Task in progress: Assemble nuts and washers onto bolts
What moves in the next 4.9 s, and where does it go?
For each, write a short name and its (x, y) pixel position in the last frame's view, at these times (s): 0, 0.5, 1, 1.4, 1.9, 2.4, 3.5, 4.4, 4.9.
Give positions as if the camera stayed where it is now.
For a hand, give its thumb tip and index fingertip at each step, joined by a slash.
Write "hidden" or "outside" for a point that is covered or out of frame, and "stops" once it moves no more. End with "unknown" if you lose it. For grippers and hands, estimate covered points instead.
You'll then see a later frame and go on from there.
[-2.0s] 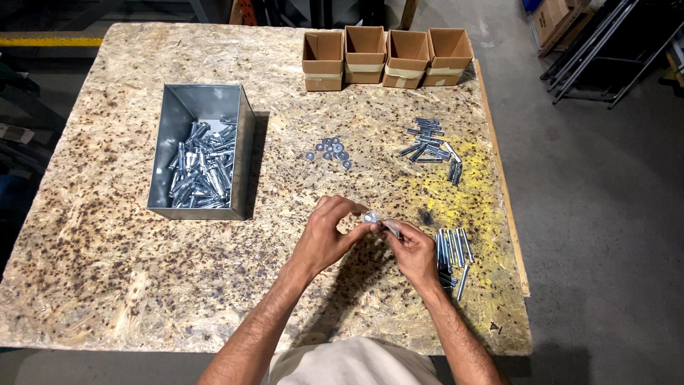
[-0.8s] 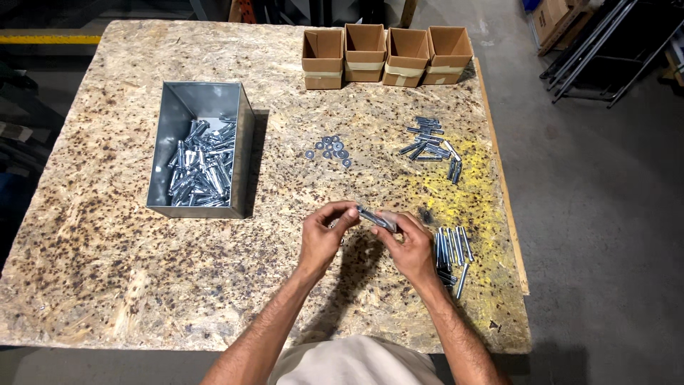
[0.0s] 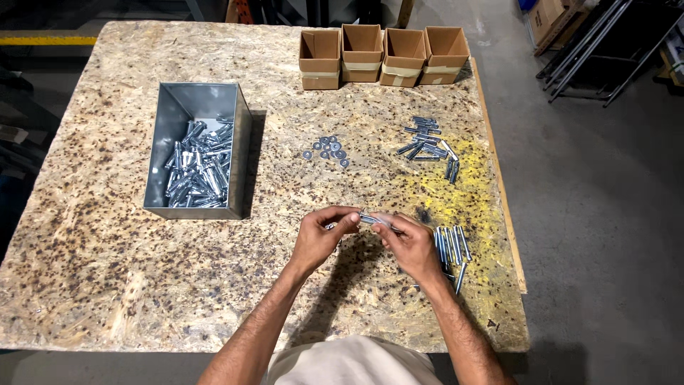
left hand: (358, 218)/(358, 210) (341, 210)/(344, 207) (347, 216)/(351, 213) (353, 223)/(356, 219) (350, 215)/(351, 209) (350, 215)/(352, 211) (353, 223)/(355, 219) (347, 225)/(346, 212) (345, 221)/(346, 207)
right hand: (379, 228)/(378, 215) (381, 226)/(382, 217) (380, 230)/(377, 220) (387, 229)/(378, 228) (382, 227)/(379, 217) (380, 230)/(376, 223) (383, 234)/(374, 234) (385, 227)/(393, 209) (385, 229)/(394, 212)

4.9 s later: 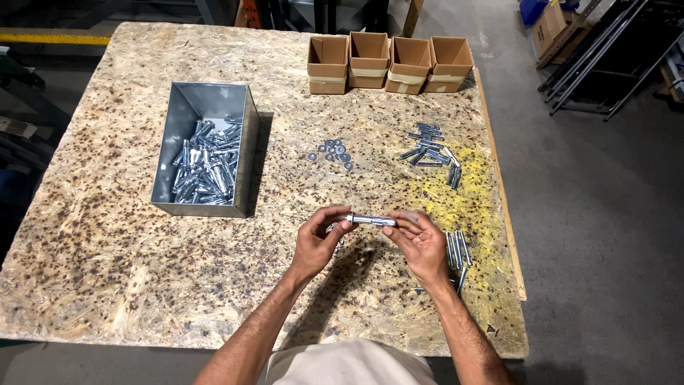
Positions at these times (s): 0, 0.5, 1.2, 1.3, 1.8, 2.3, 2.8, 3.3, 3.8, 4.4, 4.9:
steel anchor bolt with sleeve, washer and nut: (371, 220) (371, 226) (369, 224) (369, 224) (370, 222) (369, 222) (369, 221) (361, 221) (343, 224) (247, 179) hidden
left hand: (349, 222)/(350, 208) (347, 222)/(351, 212) (347, 216)/(348, 222) (345, 214)/(347, 225) (345, 212)/(347, 221) (343, 212)/(347, 218) (344, 213)/(348, 209) (345, 228)/(343, 207) (331, 234)/(332, 218) (266, 183)/(261, 174) (207, 170)/(194, 170)
right hand: (388, 231)/(398, 215) (381, 238)/(384, 220) (377, 233)/(378, 225) (378, 231)/(378, 225) (383, 228)/(383, 216) (378, 233)/(382, 221) (379, 230)/(382, 221) (376, 227)/(379, 220) (360, 232)/(364, 220) (343, 217)/(345, 196) (413, 227)/(413, 214)

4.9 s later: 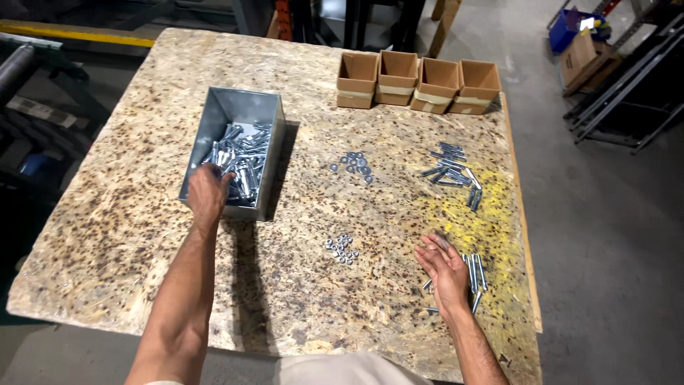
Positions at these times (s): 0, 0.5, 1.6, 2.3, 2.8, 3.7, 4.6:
long steel bolt: (429, 283) (429, 283) (417, 271) (376, 265) (379, 267) (361, 261) (368, 259)
steel anchor sleeve: (450, 184) (450, 184) (450, 184) (450, 184) (450, 184) (450, 184) (423, 204)
left hand: (233, 174)/(221, 173) (252, 181)/(245, 167) (369, 283)/(374, 274) (359, 267)/(362, 260) (357, 267)/(365, 260) (347, 247)/(357, 253) (369, 263)/(374, 250)
right hand: (431, 248)/(431, 235) (480, 258)/(460, 254) (420, 277)/(419, 272) (389, 275)/(392, 258) (395, 279)/(391, 266) (447, 200)/(447, 187) (424, 209)/(427, 196)

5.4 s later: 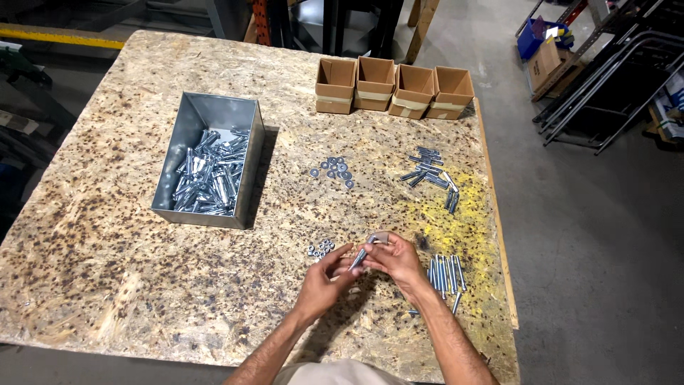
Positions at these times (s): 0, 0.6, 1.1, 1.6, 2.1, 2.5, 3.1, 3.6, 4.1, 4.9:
long steel bolt: (358, 260) (358, 262) (367, 251) (371, 255) (370, 250) (371, 252) (378, 247) (378, 252) stops
steel anchor sleeve: (363, 252) (359, 259) (367, 245) (373, 243) (372, 238) (372, 246) (379, 244) (379, 250) (371, 252) (374, 254)
flat steel washer: (314, 172) (314, 172) (314, 172) (313, 167) (335, 179) (370, 238) (374, 238) (373, 246) (365, 247) (367, 250)
left hand: (356, 275)/(353, 247) (351, 276)/(350, 260) (350, 247)/(352, 230) (308, 175)/(310, 174) (335, 186)/(338, 184) (364, 238)/(370, 234) (319, 238)/(324, 236) (324, 251)/(325, 244) (361, 246)/(363, 236) (360, 249)/(375, 239)
right hand: (369, 249)/(371, 235) (358, 266)/(360, 258) (364, 261)/(363, 254) (368, 264)/(366, 253) (369, 260)/(372, 247) (373, 259)/(373, 244) (376, 258)/(376, 246) (373, 263)/(375, 252) stops

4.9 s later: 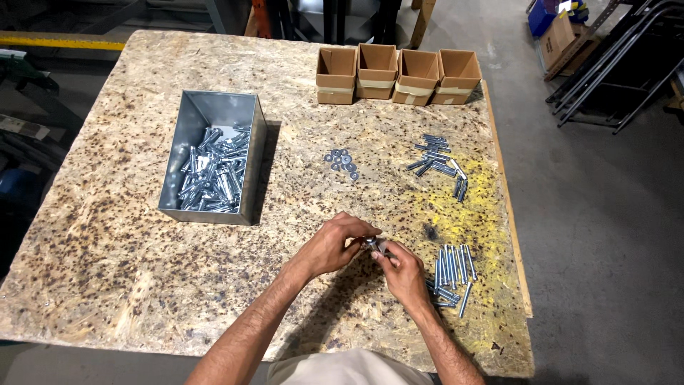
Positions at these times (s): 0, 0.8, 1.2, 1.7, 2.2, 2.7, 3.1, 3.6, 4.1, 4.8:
long steel bolt: (381, 249) (381, 250) (381, 251) (374, 247) (371, 238) (371, 237) (375, 240) stops
steel anchor sleeve: (379, 248) (380, 249) (380, 249) (371, 245) (366, 234) (367, 233) (370, 238) stops
flat steel washer: (373, 244) hidden hidden hidden (354, 227) (356, 227) (361, 231) stops
steel hex nut: (370, 242) hidden hidden hidden (350, 224) (353, 226) (358, 229) stops
left hand: (365, 244)/(380, 233) (363, 245)/(368, 248) (362, 244)/(362, 243) (357, 246)/(363, 242) (351, 227)/(353, 226) (352, 227)/(357, 223) (355, 230)/(360, 227) (360, 238)/(361, 227) (359, 248)/(365, 228) (356, 234)/(361, 231)
right hand: (377, 258)/(377, 248) (381, 258)/(377, 243) (379, 255)/(376, 242) (380, 256)/(377, 242) (376, 252)/(379, 234) (384, 242)/(381, 238) (383, 252)/(378, 245) (390, 251)/(386, 239) (389, 249)/(383, 241) (389, 244)/(382, 240)

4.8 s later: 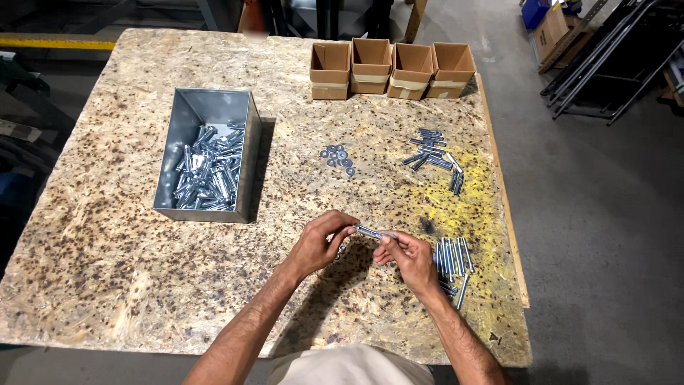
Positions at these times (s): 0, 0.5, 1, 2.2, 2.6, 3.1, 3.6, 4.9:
long steel bolt: (373, 233) (372, 232) (365, 236) (197, 168) hidden hidden hidden hidden
steel anchor sleeve: (370, 232) (368, 231) (362, 234) (196, 168) hidden hidden hidden hidden
left hand: (353, 230)/(358, 226) (351, 226)/(353, 222) (355, 240)/(356, 227) (216, 162)/(201, 160) (223, 182)/(208, 176) (253, 187)/(259, 174) (320, 257)/(326, 238) (329, 249)/(331, 237)
right hand: (386, 238)/(379, 235) (382, 241)/(379, 228) (380, 241)/(374, 232) (382, 246)/(378, 235) (383, 248)/(379, 238) (390, 244)/(384, 238) (386, 277)/(380, 274) (418, 275)/(420, 256)

